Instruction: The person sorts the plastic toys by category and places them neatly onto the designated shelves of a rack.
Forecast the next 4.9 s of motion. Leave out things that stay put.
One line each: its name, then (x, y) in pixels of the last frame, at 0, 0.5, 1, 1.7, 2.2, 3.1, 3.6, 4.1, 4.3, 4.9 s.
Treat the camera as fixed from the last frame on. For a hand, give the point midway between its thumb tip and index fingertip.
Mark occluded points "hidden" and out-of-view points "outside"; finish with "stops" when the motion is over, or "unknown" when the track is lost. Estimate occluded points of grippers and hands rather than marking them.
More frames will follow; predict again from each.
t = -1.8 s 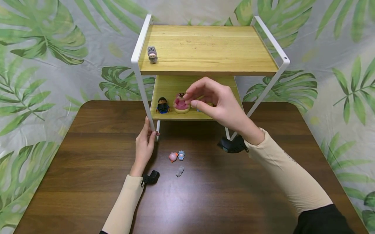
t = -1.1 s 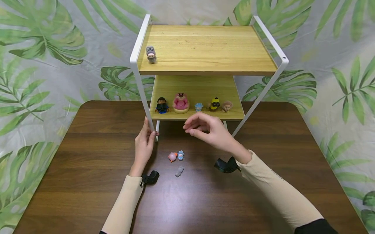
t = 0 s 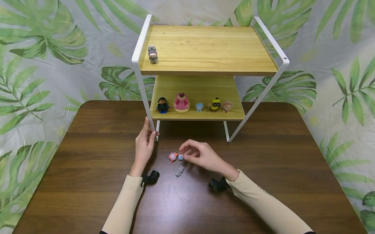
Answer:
gray bunny figurine: (180, 171) (180, 171) (178, 170) (180, 169) (183, 162) (186, 154) (188, 151) (190, 147) (191, 145) (194, 139)
right hand: (184, 154) (182, 167) (180, 170) (182, 167) (185, 160) (187, 155) (190, 151) (191, 144) (191, 143) (195, 137)

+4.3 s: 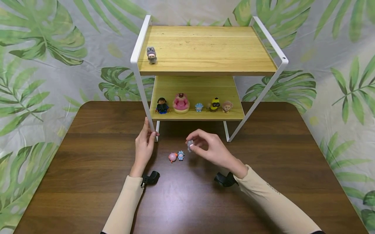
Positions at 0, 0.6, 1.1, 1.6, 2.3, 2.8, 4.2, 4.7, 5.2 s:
gray bunny figurine: (190, 146) (193, 139) (196, 132) (199, 124) (201, 112) (201, 101) (188, 62) (182, 55) (173, 51)
right hand: (191, 143) (194, 137) (196, 131) (200, 124) (201, 112) (202, 101) (188, 60) (182, 53) (174, 48)

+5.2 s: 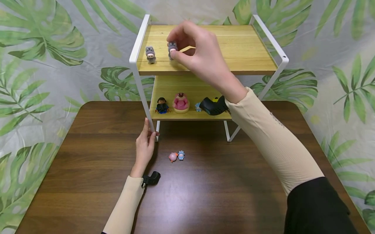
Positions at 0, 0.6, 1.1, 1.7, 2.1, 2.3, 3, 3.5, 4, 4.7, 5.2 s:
right hand: (173, 48) (171, 49) (171, 49) (181, 47) (193, 53) (198, 61) (195, 96) (192, 115) (191, 126) (188, 136) (187, 143)

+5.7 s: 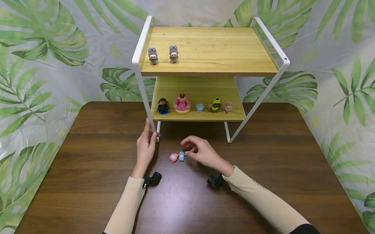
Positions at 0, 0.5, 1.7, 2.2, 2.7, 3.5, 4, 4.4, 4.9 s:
light blue figurine with hat: (182, 157) (182, 157) (182, 156) (184, 154) (187, 150) (195, 133) (199, 124) (202, 116) (205, 110)
right hand: (186, 149) (184, 153) (184, 155) (185, 153) (187, 149) (194, 132) (199, 124) (202, 117) (204, 110)

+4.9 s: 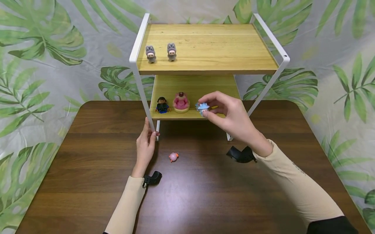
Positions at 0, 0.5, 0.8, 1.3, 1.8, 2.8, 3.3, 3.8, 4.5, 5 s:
light blue figurine with hat: (203, 109) (205, 100) (206, 94) (208, 82) (207, 69) (204, 50) (202, 49) stops
right hand: (203, 109) (205, 102) (207, 95) (209, 83) (208, 69) (204, 49) (202, 48) (202, 49) (208, 46) (217, 49)

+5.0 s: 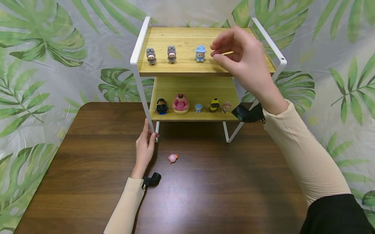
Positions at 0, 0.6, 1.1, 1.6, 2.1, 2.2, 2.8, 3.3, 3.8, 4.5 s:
right hand: (216, 52) (216, 67) (213, 81) (209, 99) (202, 116) (201, 119) (192, 135) (185, 145) (182, 151) (178, 155)

